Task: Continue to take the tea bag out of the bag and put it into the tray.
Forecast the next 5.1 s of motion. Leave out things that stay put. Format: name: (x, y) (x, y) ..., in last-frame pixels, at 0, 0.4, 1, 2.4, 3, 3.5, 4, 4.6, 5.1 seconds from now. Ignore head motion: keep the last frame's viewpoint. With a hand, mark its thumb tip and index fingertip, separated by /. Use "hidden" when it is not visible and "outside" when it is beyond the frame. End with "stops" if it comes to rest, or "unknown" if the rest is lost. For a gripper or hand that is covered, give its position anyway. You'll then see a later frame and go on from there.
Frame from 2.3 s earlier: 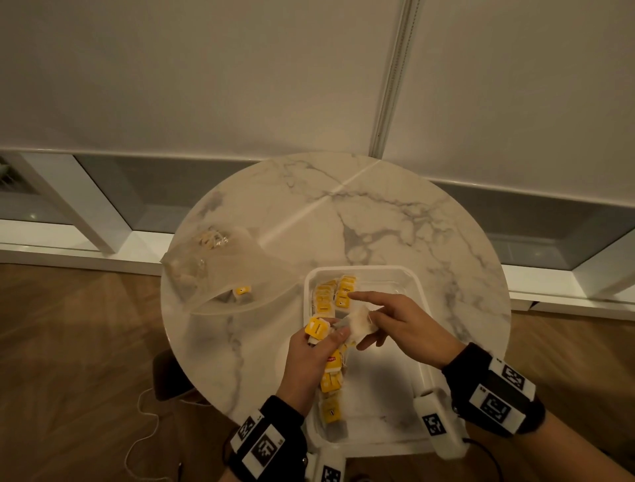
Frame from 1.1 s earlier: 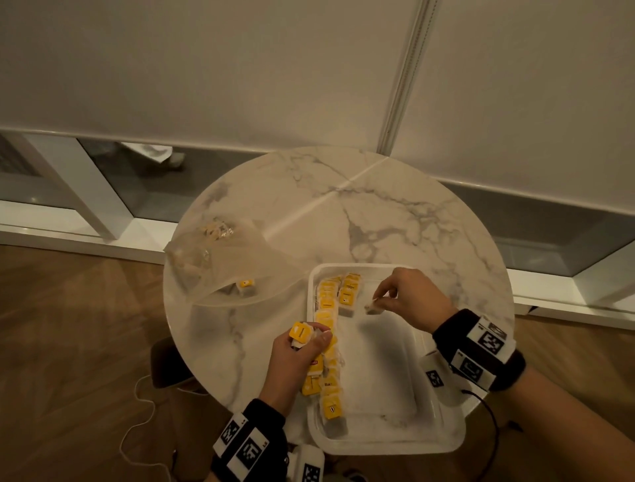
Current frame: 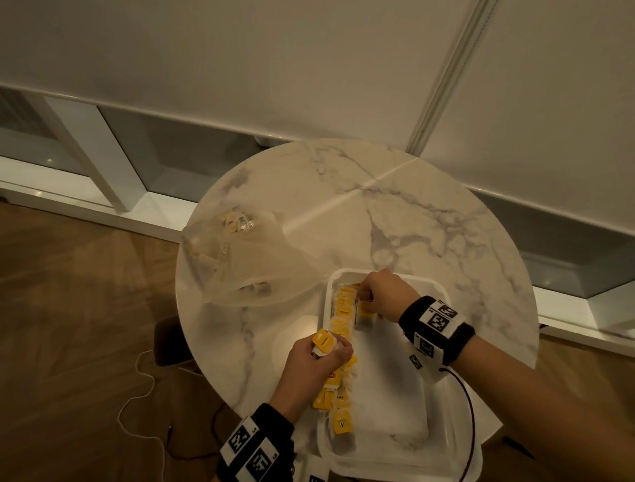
bunch of yellow-tagged tea bags: (325, 363) (323, 362) (320, 361) (349, 373) (355, 369) (364, 365) (356, 358) (360, 353) (368, 362)
yellow-tagged tea bag: hidden hidden hidden hidden (367, 338) (384, 317) (392, 313) (411, 310) (403, 315)
left hand: (346, 349)/(349, 347) (345, 347)/(347, 345) (342, 342)/(344, 342) (384, 369)/(379, 358) (390, 372)/(385, 357) (386, 341)/(389, 349) (359, 316)/(379, 337) (372, 330)/(372, 321) (400, 343)/(391, 334)
right hand: (369, 303)/(365, 300) (378, 309)/(376, 309) (375, 327)/(363, 316) (366, 336)/(359, 332) (369, 320)/(371, 331) (389, 306)/(385, 304) (405, 305)/(394, 300) (407, 318)/(401, 300) (413, 314)/(399, 304)

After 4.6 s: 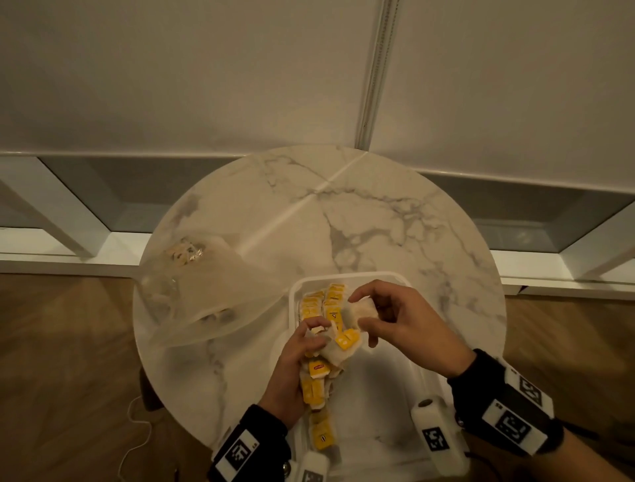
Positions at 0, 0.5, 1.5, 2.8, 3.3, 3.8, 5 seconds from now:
bunch of yellow-tagged tea bags: (322, 366) (332, 373) (327, 372) (316, 373) (330, 374) (335, 374) (329, 371)
yellow-tagged tea bag: (363, 312) (357, 319) (372, 334) (401, 343) (406, 331) (404, 339) (393, 336)
left hand: (328, 341)/(332, 329) (357, 348)/(354, 337) (343, 344)/(340, 338) (331, 351)/(325, 341) (349, 355)/(344, 363) (360, 358)/(357, 374) (352, 355)/(343, 370)
right hand: (362, 320)/(352, 304) (368, 315)/(352, 309) (367, 328)/(367, 333) (375, 338)/(380, 356) (387, 324)/(382, 337) (386, 339)/(379, 337) (375, 337)/(370, 330)

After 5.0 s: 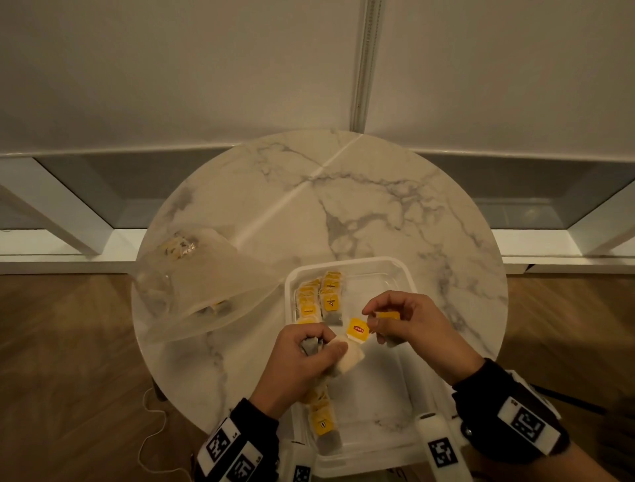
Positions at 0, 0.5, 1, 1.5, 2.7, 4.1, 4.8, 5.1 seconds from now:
bunch of yellow-tagged tea bags: (322, 360) (321, 360) (321, 361) (317, 355) (303, 348) (308, 356) (317, 343) (349, 347)
yellow-tagged tea bag: (388, 322) (381, 363) (395, 355) (386, 359) (329, 372) (388, 354) (406, 343) (409, 348)
left hand: (345, 343)/(337, 358) (348, 335)/(342, 350) (345, 337)/(346, 340) (332, 331)/(334, 338) (320, 330)/(313, 331) (332, 343)/(329, 342) (351, 329)/(353, 335) (383, 341)/(383, 349)
right hand: (370, 324)/(364, 318) (354, 335)/(347, 348) (373, 341)/(368, 343) (373, 367)/(360, 342) (347, 361)/(326, 347) (393, 355)/(383, 347) (397, 338)/(392, 334) (405, 339)/(390, 337)

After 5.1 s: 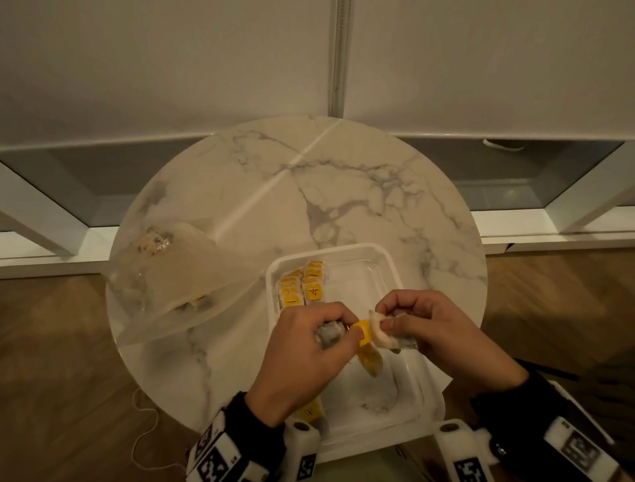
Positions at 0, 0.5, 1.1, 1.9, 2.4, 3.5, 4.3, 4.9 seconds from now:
bunch of yellow-tagged tea bags: (328, 336) (323, 339) (331, 358) (362, 363) (362, 361) (377, 380) (364, 369) (367, 371)
yellow-tagged tea bag: (388, 333) (389, 334) (397, 349) (417, 348) (433, 350) (424, 374) (432, 363) (436, 371)
left hand: (362, 328)/(363, 336) (350, 330)/(354, 341) (354, 320)/(362, 343) (403, 367)/(398, 362) (401, 366)/(401, 356) (403, 376)/(401, 379) (393, 376)/(393, 377) (397, 378)/(400, 378)
right hand: (383, 325)/(369, 323) (388, 328)/(372, 327) (403, 340)/(385, 344) (419, 336)/(407, 349) (434, 337)/(423, 349) (427, 369)/(416, 370) (412, 375)/(409, 364) (421, 375)/(429, 375)

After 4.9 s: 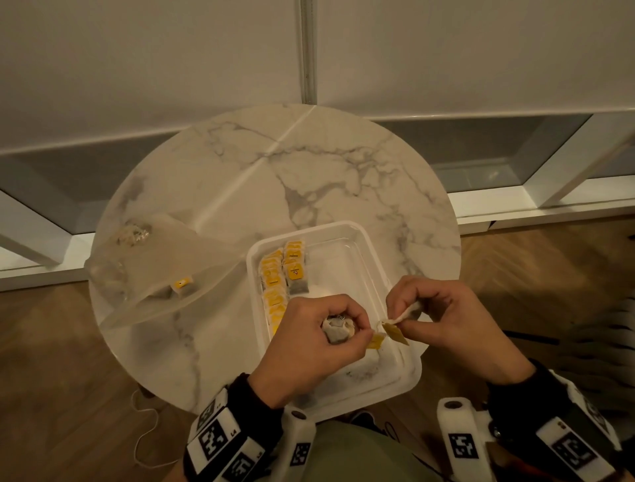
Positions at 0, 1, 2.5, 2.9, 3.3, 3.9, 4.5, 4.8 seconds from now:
bunch of yellow-tagged tea bags: (338, 329) (324, 332) (302, 312) (305, 321) (307, 299) (320, 304) (329, 324) (332, 330)
yellow-tagged tea bag: (401, 322) (422, 317) (396, 300) (401, 301) (404, 300) (414, 301) (411, 309) (409, 314)
left hand: (366, 332)/(369, 332) (357, 336)/(357, 340) (328, 295)/(329, 297) (330, 303)/(330, 300) (340, 291)/(351, 283) (352, 292)/(355, 288) (367, 318)/(365, 319) (365, 325)/(366, 332)
right hand: (389, 328)/(394, 325) (416, 301)/(392, 314) (358, 300)/(354, 303) (363, 296)/(355, 305) (366, 298)/(357, 305) (377, 303)/(372, 307) (370, 310)/(364, 318) (371, 311)/(367, 318)

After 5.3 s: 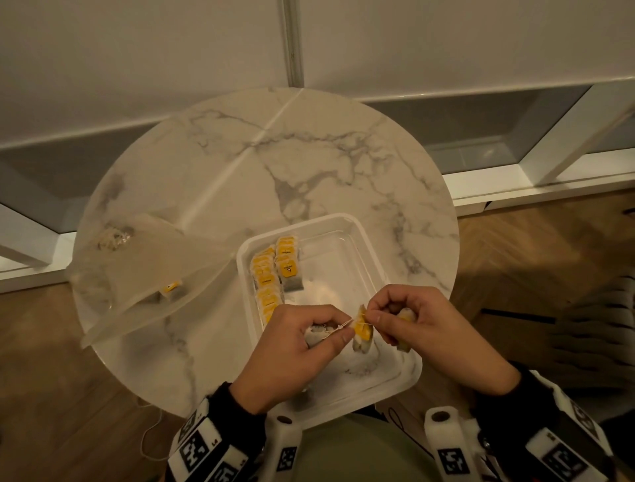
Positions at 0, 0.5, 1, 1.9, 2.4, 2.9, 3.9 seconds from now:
bunch of yellow-tagged tea bags: (319, 334) (320, 335) (318, 336) (294, 324) (294, 316) (291, 320) (297, 333)
yellow-tagged tea bag: (406, 323) (403, 319) (393, 328) (350, 329) (341, 327) (333, 318) (352, 318)
left hand: (351, 327)/(358, 331) (351, 326)/(356, 327) (349, 328)/(353, 334) (315, 295)/(322, 312) (313, 278)/(324, 287) (307, 293)/(313, 291) (316, 294)/(314, 302)
right hand: (367, 315)/(365, 323) (369, 307)/(364, 317) (361, 309)/(356, 315) (343, 299)/(337, 310) (334, 301)/(322, 311) (324, 295)/(320, 303) (334, 300)/(332, 308)

